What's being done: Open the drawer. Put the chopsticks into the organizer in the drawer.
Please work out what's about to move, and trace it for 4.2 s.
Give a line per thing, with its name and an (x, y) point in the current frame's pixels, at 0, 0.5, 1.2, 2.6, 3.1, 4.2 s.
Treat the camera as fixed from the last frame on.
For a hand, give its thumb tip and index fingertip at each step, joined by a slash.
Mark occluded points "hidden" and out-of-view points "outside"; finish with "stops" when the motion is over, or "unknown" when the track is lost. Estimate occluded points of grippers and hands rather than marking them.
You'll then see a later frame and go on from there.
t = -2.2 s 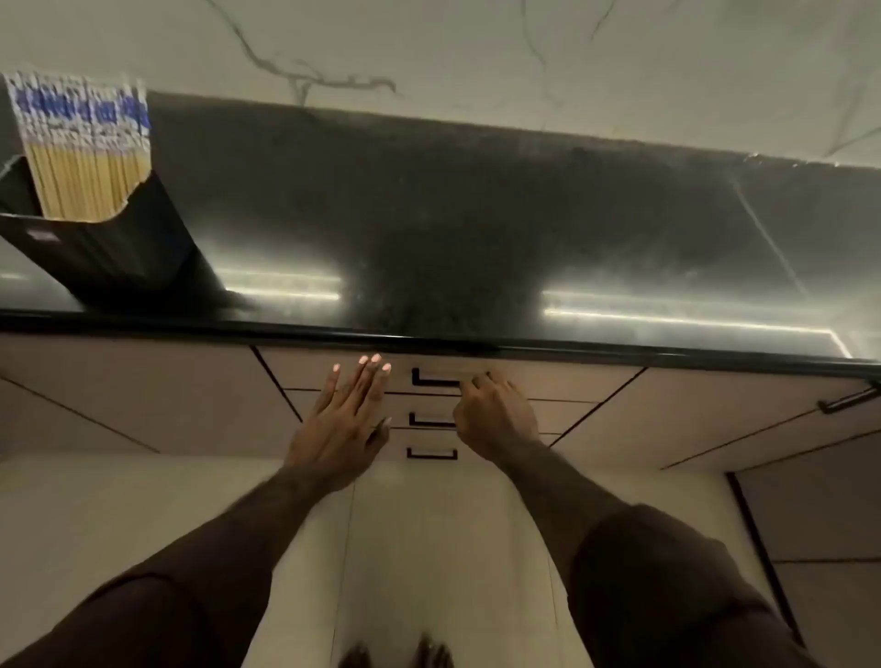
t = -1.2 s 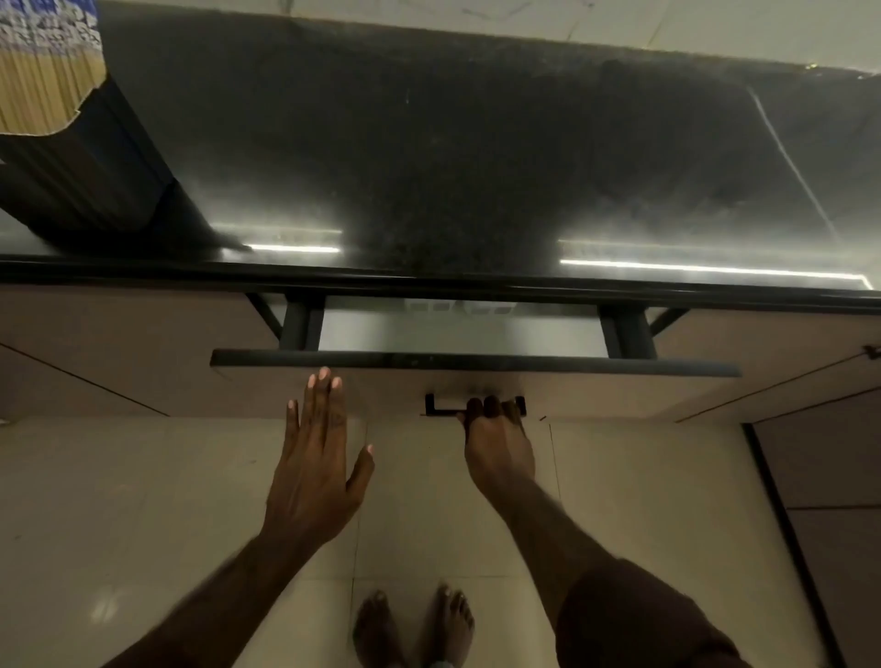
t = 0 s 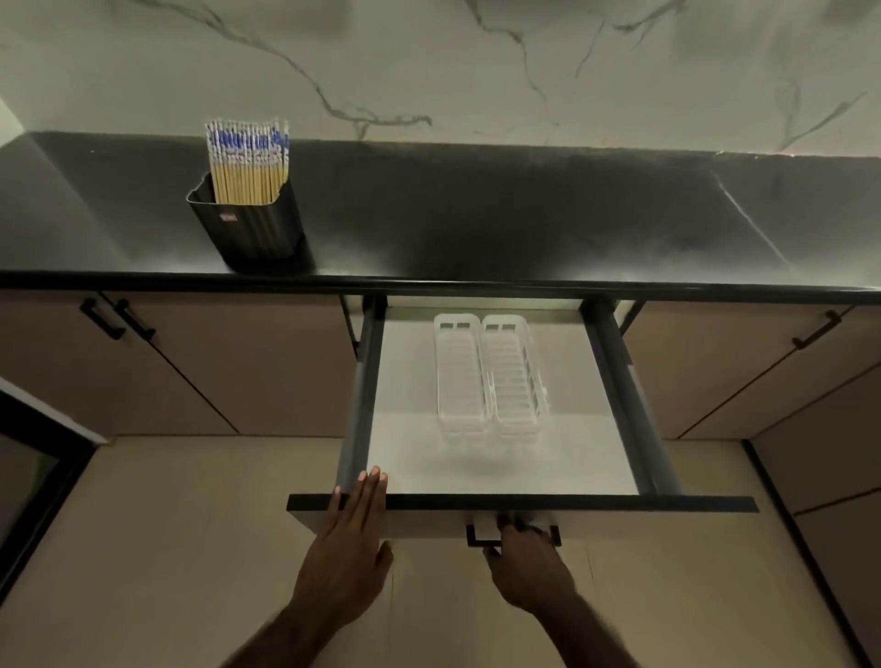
bunch of blue-topped wooden chopsticks: hidden hidden (161, 133) (172, 115) outside (480, 295)
left hand: (390, 553)/(377, 479) (298, 362)/(286, 296) (204, 181)/(196, 136) (185, 96)/(184, 79) outside (503, 225)/(513, 208)
right hand: (486, 546)/(498, 522) (360, 335)/(384, 329) (234, 169)/(247, 166) (192, 128)/(202, 125) (89, 31)/(94, 22) (485, 331)/(478, 326)

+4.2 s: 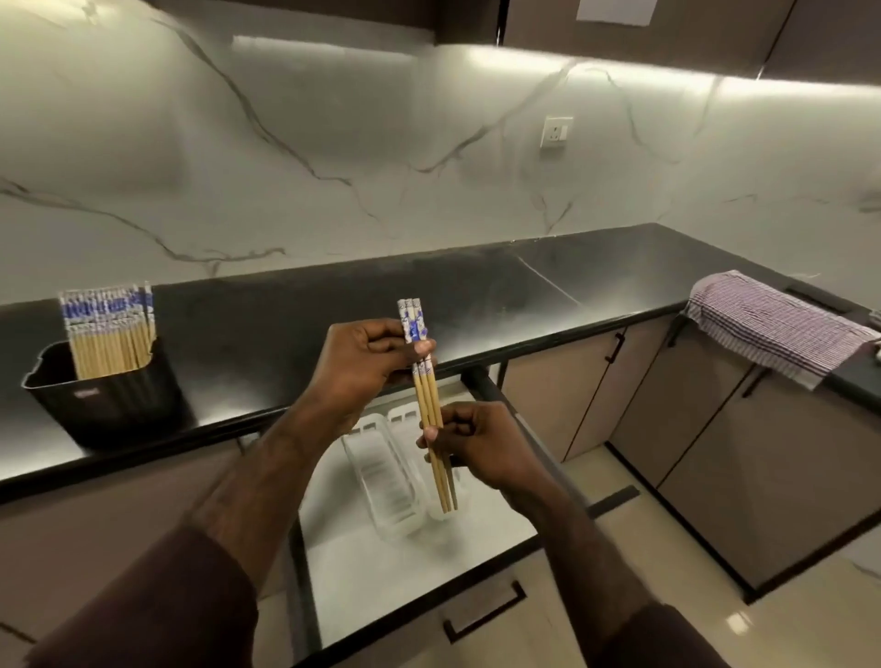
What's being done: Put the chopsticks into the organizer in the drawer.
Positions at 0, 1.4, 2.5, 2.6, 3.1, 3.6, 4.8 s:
bunch of blue-topped wooden chopsticks: (428, 402) (376, 482) (371, 489) stops
bunch of blue-topped wooden chopsticks: hidden hidden hidden hidden hidden outside (65, 340)
left hand: (428, 346)/(427, 331) (381, 467)/(375, 453) (373, 461)/(376, 457) (369, 437)/(374, 437) (216, 271)/(219, 248) (9, 283)/(15, 261) (65, 313)/(57, 293)
right hand: (427, 427)/(420, 425) (381, 483)/(379, 492) (390, 463)/(389, 459) (387, 433)/(388, 426) (250, 267)/(242, 256) (47, 288)/(47, 269) (58, 327)/(64, 331)

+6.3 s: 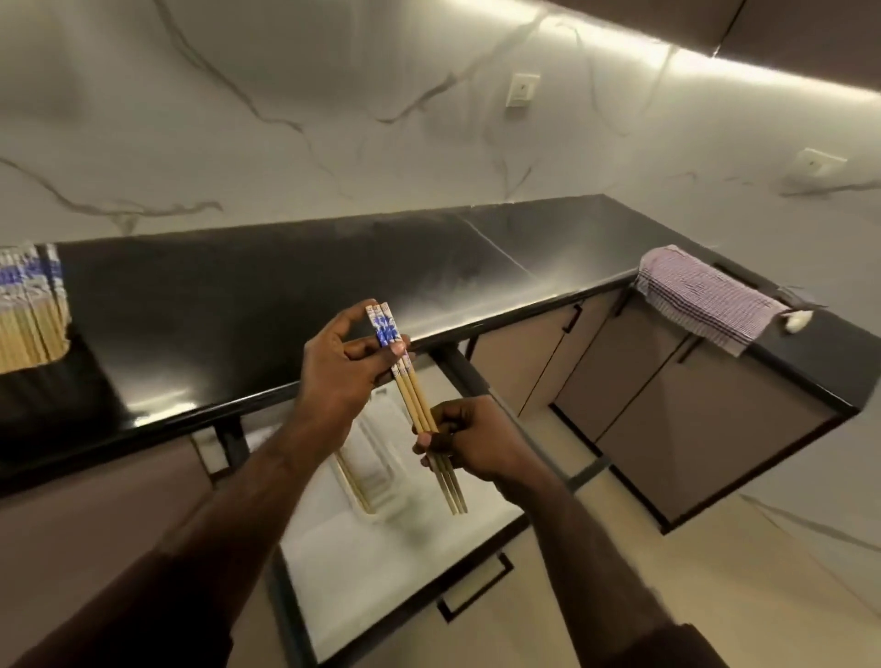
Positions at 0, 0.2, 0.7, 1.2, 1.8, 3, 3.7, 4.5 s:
bunch of blue-topped wooden chopsticks: (416, 406) (425, 415) (389, 460) (363, 478) (355, 483) (341, 501) hidden hidden
left hand: (398, 348)/(378, 305) (412, 374)/(394, 342) (384, 428)/(379, 431) (354, 451)/(352, 440) (358, 458)/(354, 449) (223, 271)/(210, 213) outside outside
right hand: (420, 436)/(417, 433) (432, 436)/(426, 435) (394, 460)/(388, 460) (361, 458)/(366, 462) (365, 459)/(363, 458) (281, 255)/(285, 238) outside outside

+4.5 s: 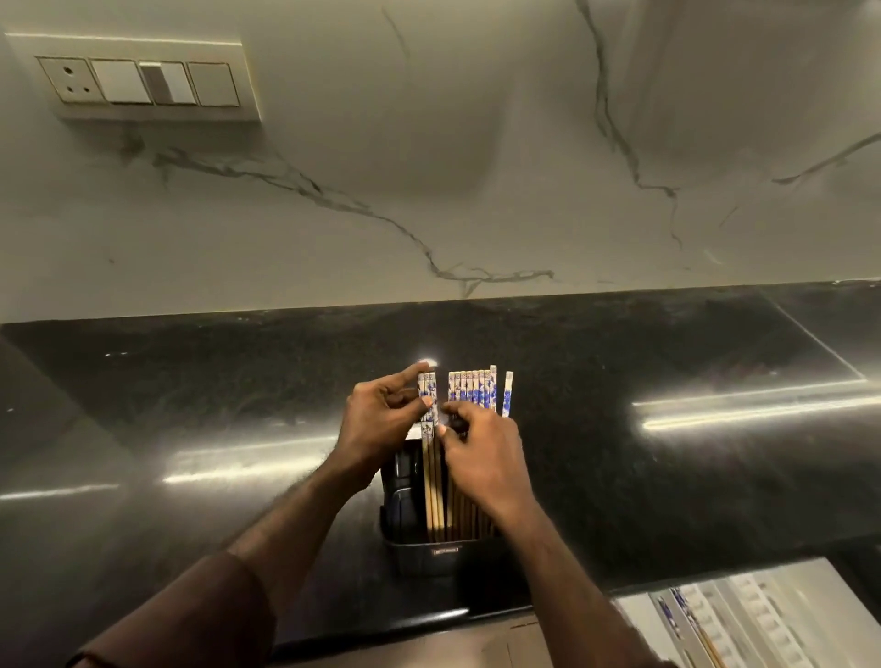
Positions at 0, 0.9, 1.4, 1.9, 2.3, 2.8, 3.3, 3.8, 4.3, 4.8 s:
bunch of blue-topped wooden chopsticks: (432, 456) (415, 354) (531, 584) outside outside outside outside outside stops
left hand: (433, 403)/(428, 362) (426, 280)/(418, 190) (538, 429)/(516, 248) outside outside outside/(860, 628) outside/(762, 646) (737, 662)/(721, 630) outside/(730, 626) outside/(726, 617)
right hand: (440, 425)/(440, 398) (414, 412)/(404, 392) (541, 649)/(516, 610) outside outside outside outside outside outside outside

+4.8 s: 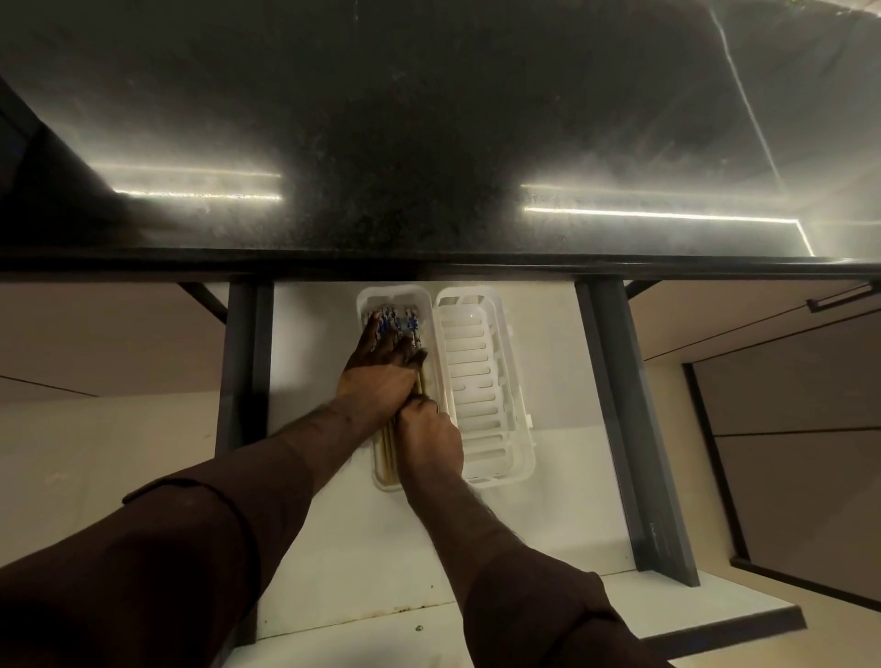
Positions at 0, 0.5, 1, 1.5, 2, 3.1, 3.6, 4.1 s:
left hand: (418, 389)/(424, 344) (419, 389)/(424, 358) (432, 434)/(449, 316) unknown
right hand: (404, 419)/(409, 400) (442, 414)/(439, 401) (473, 474)/(489, 414) unknown

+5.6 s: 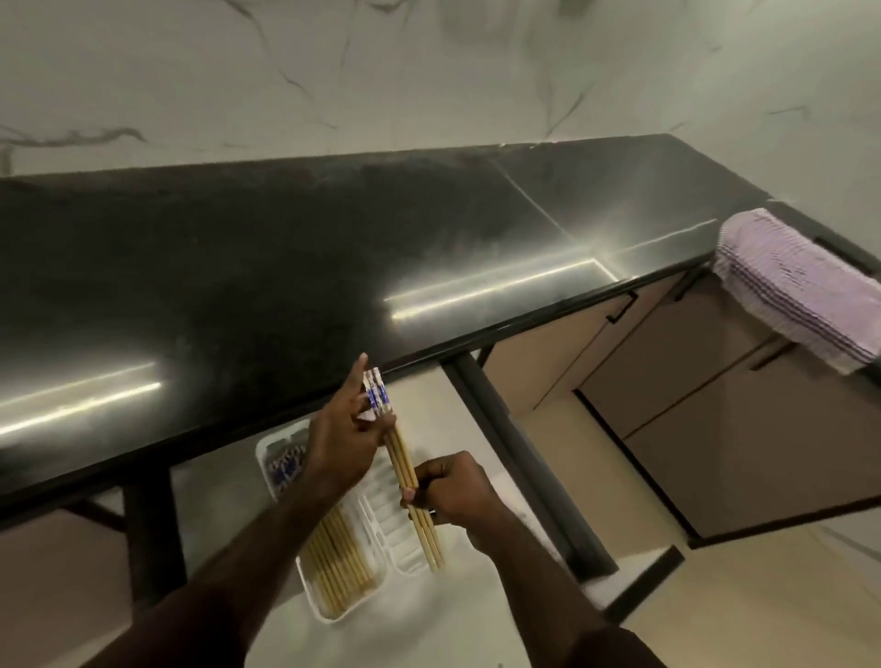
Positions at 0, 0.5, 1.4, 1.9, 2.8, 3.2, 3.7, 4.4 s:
bunch of blue-topped wooden chopsticks: (405, 468) (382, 484) (375, 493) (377, 496) (372, 514) (372, 514) hidden hidden
left hand: (389, 417)/(360, 353) (382, 470)/(367, 420) (384, 487)/(366, 444) (378, 492)/(363, 462) (383, 413)/(385, 363) outside unknown
right hand: (405, 492)/(402, 486) (384, 508)/(381, 505) (385, 500)/(381, 499) (386, 502)/(382, 497) (425, 420)/(415, 411) (24, 541)/(36, 470) unknown

